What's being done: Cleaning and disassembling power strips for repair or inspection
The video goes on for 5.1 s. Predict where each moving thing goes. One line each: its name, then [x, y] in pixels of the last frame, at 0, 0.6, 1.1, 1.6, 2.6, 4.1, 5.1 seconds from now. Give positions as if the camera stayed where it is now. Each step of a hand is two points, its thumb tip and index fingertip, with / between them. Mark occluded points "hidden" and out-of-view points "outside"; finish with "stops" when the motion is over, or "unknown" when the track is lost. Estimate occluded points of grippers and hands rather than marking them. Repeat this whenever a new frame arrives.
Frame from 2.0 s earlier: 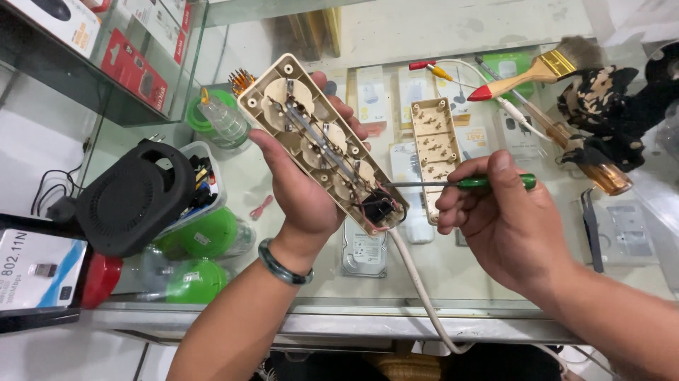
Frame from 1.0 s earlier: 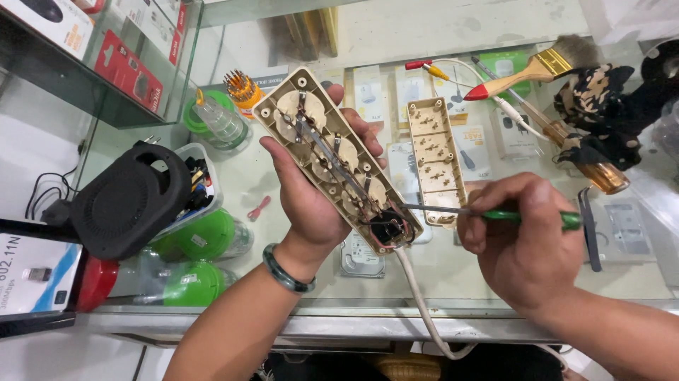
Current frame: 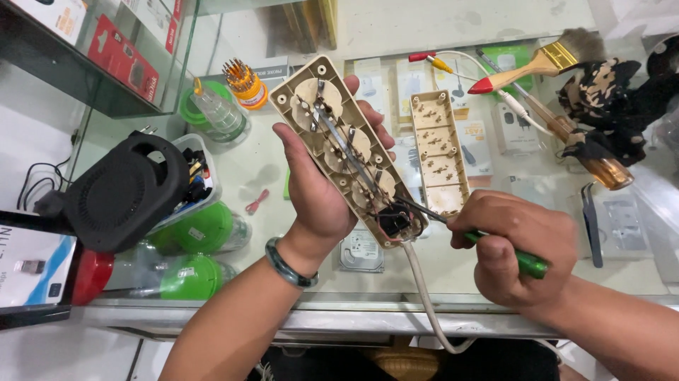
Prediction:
beige power strip body: [348, 150] [345, 140] [347, 174] [350, 150] [358, 145] [356, 148] [340, 133]
green-handled screwdriver: [470, 233] [444, 176] [458, 144] [437, 163] hidden hidden hidden
white power cable: [426, 301] [426, 301] [426, 301] [426, 301] [391, 357] [514, 380] [545, 192]
left hand: [277, 125]/[355, 81] [277, 120]/[349, 91] [315, 106]/[345, 113] [283, 113]/[337, 105] [284, 106]/[347, 89] [349, 114]/[340, 96] [351, 124]/[317, 77]
right hand: [493, 239]/[453, 225] [409, 217]/[403, 183] [427, 191]/[418, 179] [410, 195]/[406, 183] outside/[430, 380] outside [528, 41]/[513, 74]

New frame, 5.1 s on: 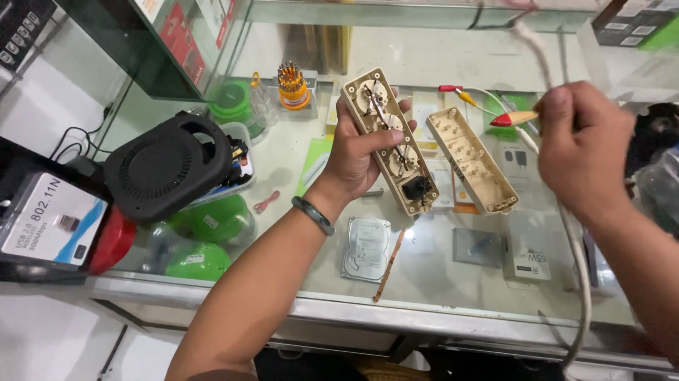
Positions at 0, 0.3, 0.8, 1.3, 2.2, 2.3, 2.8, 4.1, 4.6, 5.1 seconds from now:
beige power strip body: [389, 142] [386, 140] [397, 153] [397, 160] [412, 167] [412, 166] [412, 167] [417, 172] stops
green-handled screwdriver: hidden [544, 115] [540, 128] [501, 146] [407, 257] [401, 261] [437, 241] [471, 135] [480, 131] [453, 121]
white power cable: [564, 212] [563, 222] [550, 244] [544, 232] [544, 291] stops
copper contact strip: [389, 265] [389, 265] [389, 265] [389, 265] [383, 289] [382, 291] [396, 270] [435, 165] [453, 167] [433, 160]
left hand: [402, 135]/[378, 91] [396, 135]/[374, 99] [407, 149]/[397, 104] [396, 117]/[405, 104] [389, 119]/[424, 117] [374, 114]/[426, 117] [361, 108]/[427, 117] [370, 106]/[435, 113] [371, 108]/[436, 115] [371, 106]/[440, 119]
right hand: [559, 90]/[542, 115] [528, 129]/[541, 155] [523, 155]/[535, 167] [490, 166]/[500, 165] [411, 261]/[407, 257] [402, 266]/[410, 264] [427, 248]/[437, 247] [451, 162]/[450, 161] [455, 148]/[455, 149] [432, 151]/[433, 142]

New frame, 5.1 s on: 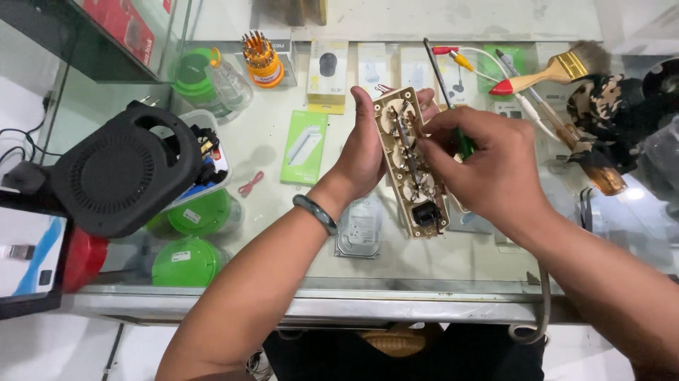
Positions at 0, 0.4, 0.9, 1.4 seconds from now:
right hand: [425, 139]/[427, 130] [424, 137]/[428, 132] [421, 137]/[414, 135] [420, 143]/[413, 143]

